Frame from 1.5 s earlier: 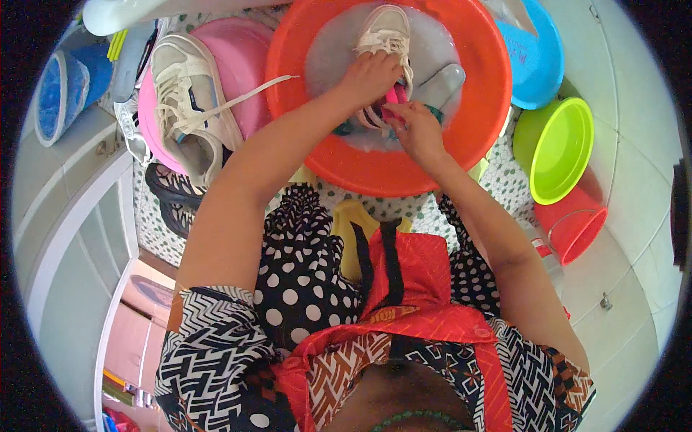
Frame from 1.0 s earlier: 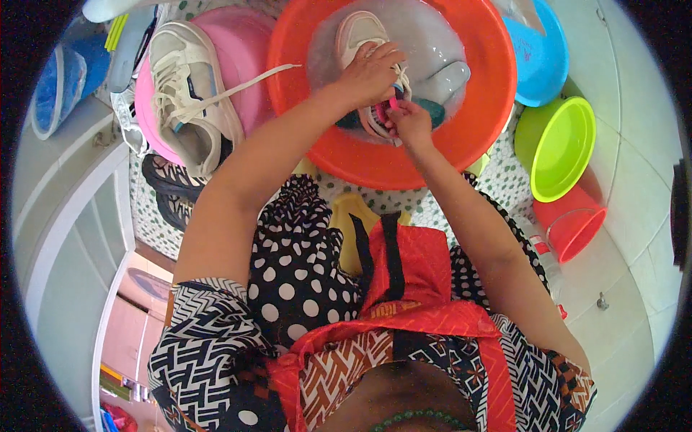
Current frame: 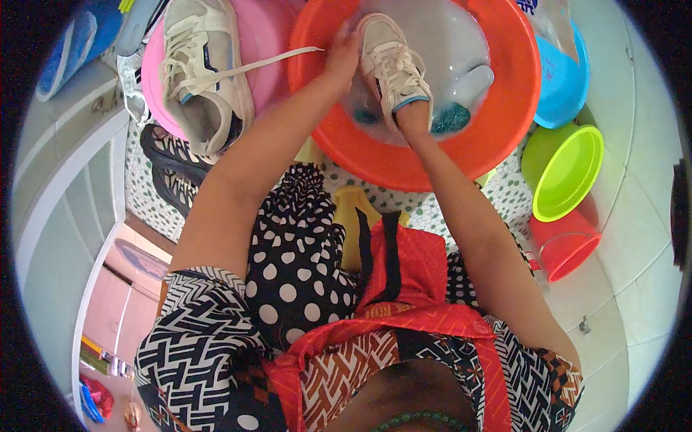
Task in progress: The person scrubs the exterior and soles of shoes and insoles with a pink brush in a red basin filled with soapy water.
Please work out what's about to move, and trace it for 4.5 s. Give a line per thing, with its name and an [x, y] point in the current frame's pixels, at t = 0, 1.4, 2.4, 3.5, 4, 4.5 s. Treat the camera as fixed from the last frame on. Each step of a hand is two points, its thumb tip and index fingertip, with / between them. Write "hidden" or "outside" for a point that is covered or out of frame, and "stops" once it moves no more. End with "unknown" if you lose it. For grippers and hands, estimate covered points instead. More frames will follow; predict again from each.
left hand: [360, 30]/[361, 27] [381, 67]/[411, 77] [379, 58]/[403, 69] [376, 58]/[397, 67] [384, 70]/[399, 82] [371, 70]/[387, 77]
right hand: [393, 84]/[399, 67] [409, 62]/[407, 52] [409, 55]/[405, 42] [411, 64]/[407, 56] [408, 77]/[413, 64] [413, 115]/[415, 99]

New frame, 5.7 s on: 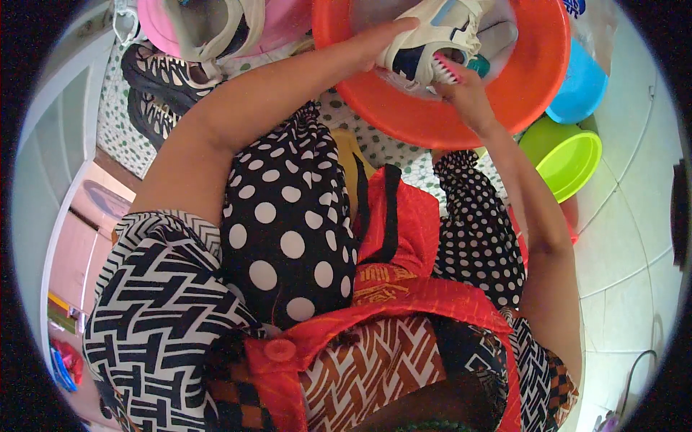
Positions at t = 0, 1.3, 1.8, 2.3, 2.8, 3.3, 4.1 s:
white sneaker with navy heel: [432, 38] [429, 24] [427, 27] [444, 29] [429, 20] [429, 23] [443, 29]
pink scrub brush: [446, 70] [452, 39] [444, 44] [445, 60] [443, 38] [454, 40] [451, 64]
left hand: [419, 27]/[425, 38] [412, 10]/[420, 22] [415, 3]/[423, 19] [420, 10]/[422, 20] [409, 4]/[421, 17] [412, 1]/[421, 18] [406, 10]/[417, 24]
right hand: [438, 82]/[434, 71] [441, 46]/[438, 37] [453, 54]/[441, 42] [441, 67]/[439, 69] [441, 49]/[443, 35] [475, 59]/[465, 42] [469, 90]/[459, 81]

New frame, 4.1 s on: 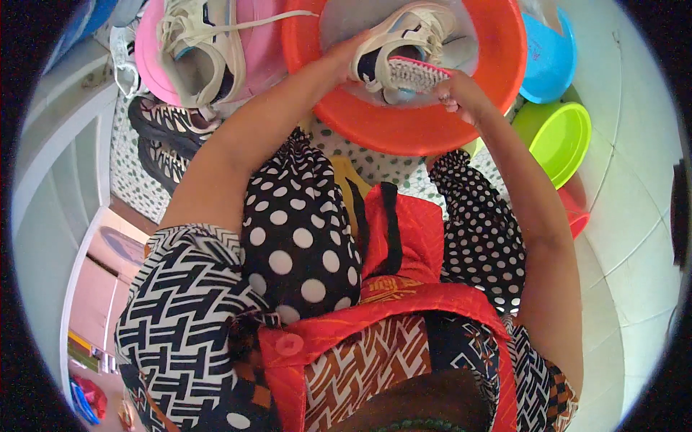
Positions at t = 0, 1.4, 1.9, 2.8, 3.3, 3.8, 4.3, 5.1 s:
white sneaker with navy heel: [405, 43] [462, 71] [462, 71] [415, 23] hidden hidden hidden [316, 20]
pink scrub brush: [417, 73] [507, 81] [480, 84] [453, 50] [446, 62] outside [386, 16] [399, 16]
left hand: [368, 34]/[383, 44] [437, 28]/[431, 28] [418, 82]/[414, 80] [389, 14]/[399, 11] unknown
right hand: [439, 94]/[428, 88] [509, 98]/[515, 79] [482, 103]/[496, 84] [449, 63]/[461, 55] [437, 77]/[456, 63] [446, 6]/outside [378, 32]/[382, 7] [398, 20]/[394, 9]

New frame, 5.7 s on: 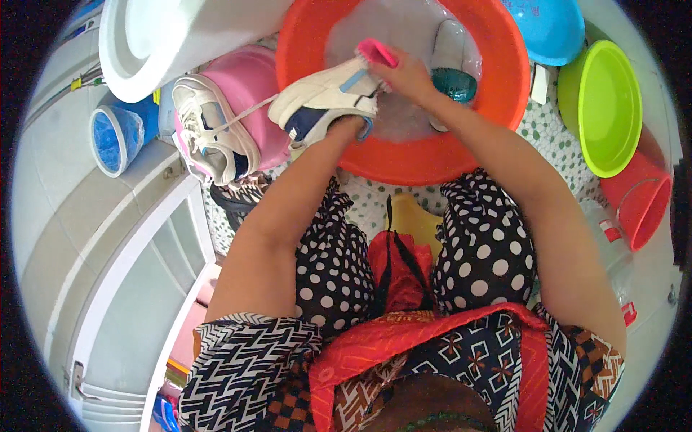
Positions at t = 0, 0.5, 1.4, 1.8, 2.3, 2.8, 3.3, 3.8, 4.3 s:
white sneaker with navy heel: [328, 100] [333, 103] [331, 103] [335, 103] [357, 101] [394, 98] [430, 86] [365, 117] [414, 140]
pink scrub brush: [377, 55] [427, 14] [371, 60] [408, 64] [388, 54] [404, 47] [424, 37] [415, 86] [398, 61]
right hand: [372, 66]/[378, 46] [421, 27]/[433, 6] [372, 76]/[377, 54] [410, 76]/[409, 49] [385, 71]/[385, 40] [402, 62]/[406, 39] [414, 45]/[418, 24] [418, 115]/[416, 71] [401, 82]/[398, 51]

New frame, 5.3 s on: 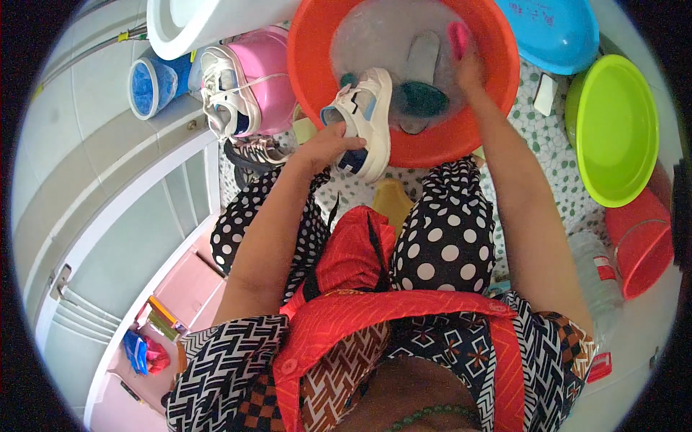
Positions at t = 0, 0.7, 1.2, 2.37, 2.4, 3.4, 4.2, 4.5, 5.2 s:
white sneaker with navy heel: [363, 121] [386, 133] [387, 79] [373, 47] [373, 48] [347, 51] [338, 57] [337, 64] [336, 67]
pink scrub brush: [458, 40] [386, 69] [425, 44] [441, 75] [441, 74] [452, 34] [384, 54] [451, 36] [388, 52]
left hand: [365, 141]/[369, 132] [380, 139]/[389, 129] [366, 78]/[374, 67] [348, 59]/[361, 49] [347, 57]/[360, 47] [321, 64]/[335, 50] [316, 71]/[330, 60] [306, 69]/[323, 60] [326, 70]/[339, 57]
right hand: [447, 49]/[461, 36] [386, 79]/[390, 59] [418, 55]/[429, 43] [438, 93]/[436, 64] [440, 91]/[441, 63] [440, 44]/[459, 25] [382, 75]/[386, 46] [442, 45]/[457, 29] [383, 63]/[386, 43]

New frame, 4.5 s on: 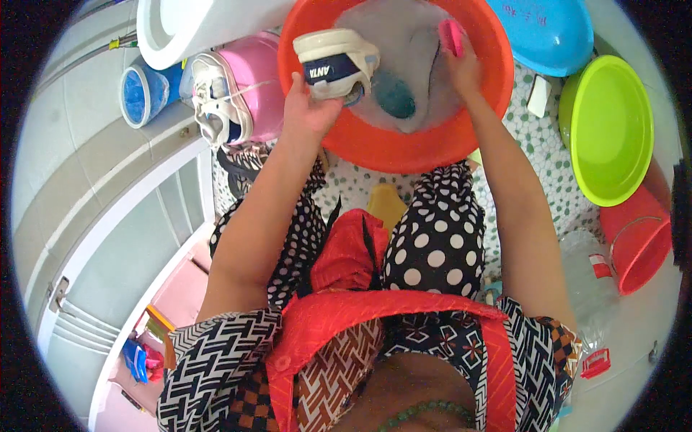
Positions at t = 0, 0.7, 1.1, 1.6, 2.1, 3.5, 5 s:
white sneaker with navy heel: [335, 67] [334, 70] [358, 72] [359, 82] [410, 108] [290, 110] [301, 71]
pink scrub brush: [451, 38] [387, 54] [460, 36] [384, 73] [415, 26] hidden outside
left hand: [303, 72]/[321, 62] [323, 74]/[337, 60] [322, 66]/[350, 57] [326, 65]/[352, 60] [415, 114]/[415, 99] [227, 146]/[328, 67] [310, 101]/[323, 59]
right hand: [441, 47]/[456, 31] [382, 66]/[385, 45] [446, 43]/[464, 29] [394, 100]/[394, 61] [407, 45]/[421, 32] outside outside

